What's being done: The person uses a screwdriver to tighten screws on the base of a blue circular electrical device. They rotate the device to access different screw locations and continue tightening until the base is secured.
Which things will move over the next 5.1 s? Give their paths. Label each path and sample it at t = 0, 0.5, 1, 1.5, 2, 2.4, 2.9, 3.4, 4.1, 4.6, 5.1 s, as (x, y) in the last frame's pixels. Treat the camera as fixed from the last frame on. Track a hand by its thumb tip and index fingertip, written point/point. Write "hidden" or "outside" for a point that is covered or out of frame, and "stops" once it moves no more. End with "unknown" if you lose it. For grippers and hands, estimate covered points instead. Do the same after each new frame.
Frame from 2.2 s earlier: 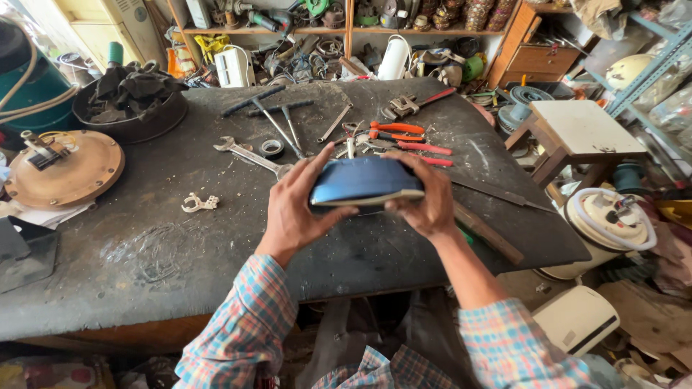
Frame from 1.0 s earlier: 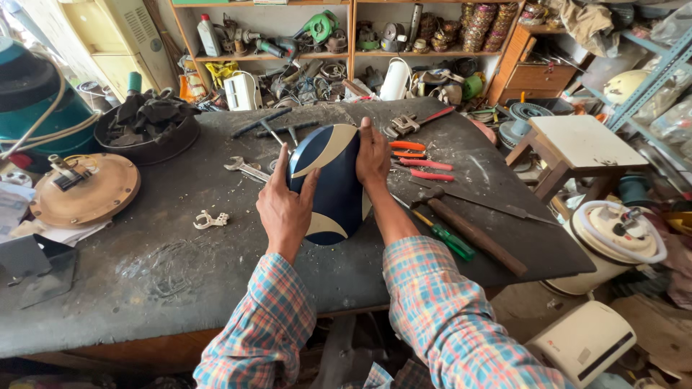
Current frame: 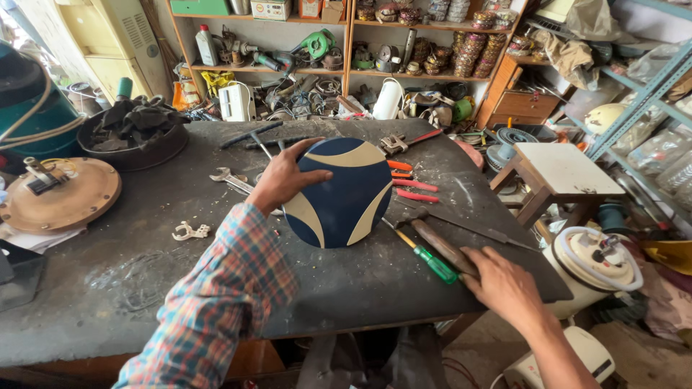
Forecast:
blue round fan motor: (336, 192) (363, 189) (368, 190) (364, 191) (362, 192) (361, 193) (358, 198) (375, 258) (368, 310) (365, 316) (362, 315)
wooden-handled hammer: (447, 249) (439, 236) (417, 217) (413, 221) (420, 239) (415, 248) (475, 218) (454, 226) stops
left hand: (328, 178)/(320, 138) (366, 164)/(366, 138) (372, 166)/(373, 140) (367, 168)/(368, 142) (366, 167)/(368, 140) (365, 170)/(367, 141) (353, 189)/(357, 141) (352, 290)/(360, 216) (352, 354)/(384, 319) (357, 367)/(379, 332) (355, 368)/(375, 329)
right hand: (464, 276)/(469, 246) (457, 256)/(463, 230) (437, 236)/(438, 210) (436, 241)/(435, 212) (432, 245)/(429, 217) (435, 257)/(429, 228) (482, 240)/(491, 218) (398, 219)/(380, 201) (374, 274)/(351, 257) (351, 295)/(363, 268) (361, 288)/(354, 274)

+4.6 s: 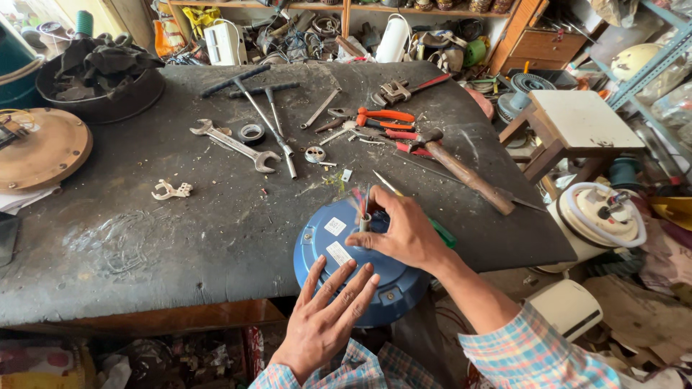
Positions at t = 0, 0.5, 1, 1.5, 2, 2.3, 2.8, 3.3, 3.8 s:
blue round fan motor: (362, 260) (359, 260) (355, 257) (352, 242) stops
green-handled screwdriver: (424, 216) (424, 216) (424, 216) (424, 216) (409, 212) (427, 200) (457, 205) (415, 220) (414, 230)
left hand: (353, 308)/(376, 276) (352, 309)/(372, 273) (348, 306)/(368, 267) (366, 301)/(348, 238) (358, 218)/(328, 143) (358, 217)/(344, 147) (363, 216)/(363, 198) stops
right hand: (348, 240)/(361, 214) (358, 233)/(352, 220) (357, 231)/(335, 205) (333, 222)/(358, 195) (432, 242)/(433, 212) (455, 213)/(458, 194) (535, 163)/(516, 135) (466, 189)/(448, 166) (479, 192)/(439, 179)

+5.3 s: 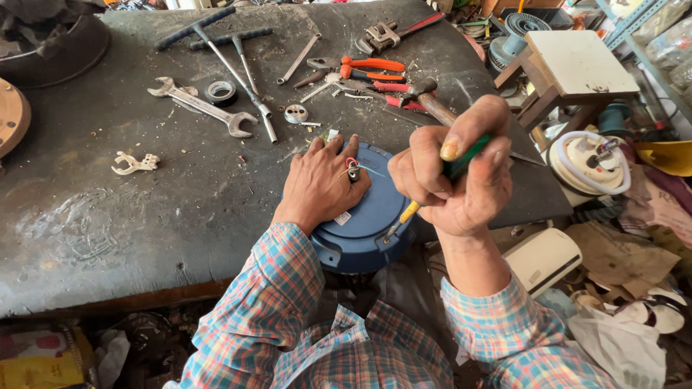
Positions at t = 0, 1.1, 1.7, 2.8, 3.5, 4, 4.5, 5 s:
blue round fan motor: (355, 207) (349, 200) (353, 200) stops
green-handled screwdriver: (432, 186) (450, 177) (437, 168) (438, 48) (433, 52) (427, 83) (421, 72) (416, 61)
left hand: (362, 172)/(350, 137) (363, 175)/(352, 130) (363, 168)/(353, 129) (364, 165)/(370, 101) (365, 165)/(367, 102) (366, 166)/(365, 104) stops
right hand: (509, 147)/(459, 152) (506, 171)/(473, 195) (500, 137)/(462, 138) (469, 16)/outside (459, 55)/(448, 31) (456, 109)/(449, 81) (456, 78)/(444, 47) (447, 55)/(431, 38)

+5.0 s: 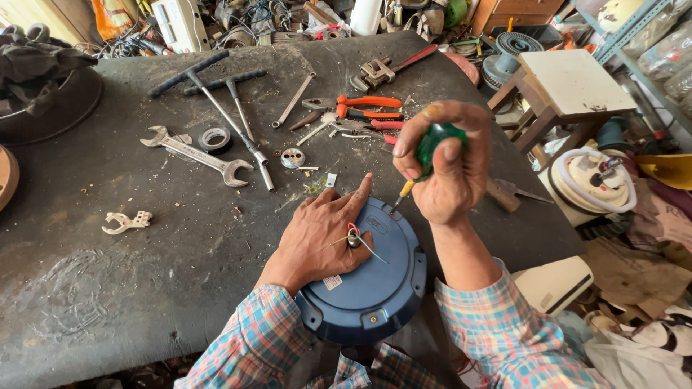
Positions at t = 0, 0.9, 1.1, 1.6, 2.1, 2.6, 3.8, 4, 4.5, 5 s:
blue round fan motor: (358, 270) (349, 248) (349, 254) (345, 276) (344, 298) (358, 300) (357, 308) (354, 291) (356, 290) (362, 293)
green-handled screwdriver: (421, 170) (399, 134) (396, 139) (407, 166) (506, 319) (465, 379) outside (361, 360) (373, 355) outside
left hand: (366, 237)/(363, 172) (359, 225)/(357, 158) (357, 229)/(355, 164) (361, 237)/(339, 169) (378, 244)/(357, 170) (377, 240)/(358, 181) (381, 266)/(373, 207) (378, 246)/(362, 199) (375, 244)/(355, 192) (382, 241)/(358, 203)
right hand: (454, 150)/(434, 125) (442, 103)/(419, 111) (439, 100)/(414, 110) (438, 118)/(429, 93) (552, 265)/(541, 227) (551, 318)/(543, 260) outside (346, 275)/(342, 228) (354, 311)/(373, 252) (375, 367)/(353, 296)

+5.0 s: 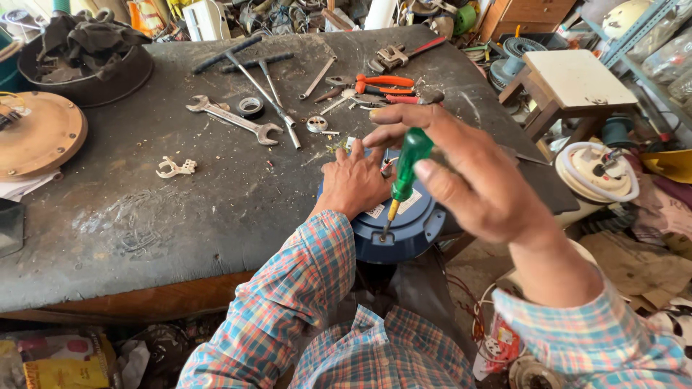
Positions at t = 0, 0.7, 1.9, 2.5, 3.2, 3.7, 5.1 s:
blue round fan motor: (383, 204) (387, 206) (382, 190) (375, 174) (384, 199) (388, 220) (388, 220)
green-handled screwdriver: (401, 190) (408, 182) (422, 172) (431, 181) (456, 132) (431, 150) (431, 150)
left hand: (399, 170)/(378, 144) (401, 173)/(374, 135) (393, 171)/(389, 125) (391, 161)/(383, 123) (396, 170)/(378, 118) (313, 40)/(302, 31) (625, 298)/(597, 240)
right hand: (406, 168)/(391, 124) (405, 173)/(411, 123) (467, 94)/(450, 131) (463, 92)/(448, 99) (479, 131)/(495, 118) (286, 264)/(281, 205) (480, 6)/(457, 5)

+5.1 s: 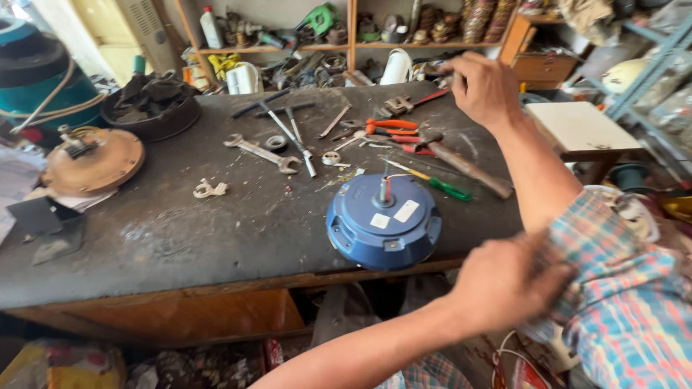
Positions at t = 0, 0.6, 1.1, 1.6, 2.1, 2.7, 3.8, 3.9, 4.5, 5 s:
blue round fan motor: (383, 220) (383, 220) (379, 202) (356, 184) (353, 179) (356, 183) (357, 183) (357, 183) (356, 182) (355, 174)
green-handled screwdriver: (431, 182) (431, 182) (431, 182) (431, 182) (427, 176) (452, 137) (411, 141) (412, 141) (399, 142) (399, 143)
left hand: (576, 276)/(554, 234) (548, 373)/(589, 342) (367, 181)/(367, 132) (367, 166)/(354, 136) (358, 166)/(331, 118) (370, 177)/(329, 122) (371, 174)/(338, 138) (371, 174)/(337, 138) (370, 173)/(338, 137) (366, 166)/(345, 136)
right hand: (454, 66)/(438, 66) (553, 70)/(547, 58) (416, 212)/(423, 184) (389, 164)/(379, 151) (439, 187)/(442, 166) (477, 119)/(494, 93) (426, 109)/(430, 88) (425, 109)/(430, 88) (402, 114)/(401, 98) (422, 103)/(410, 116)

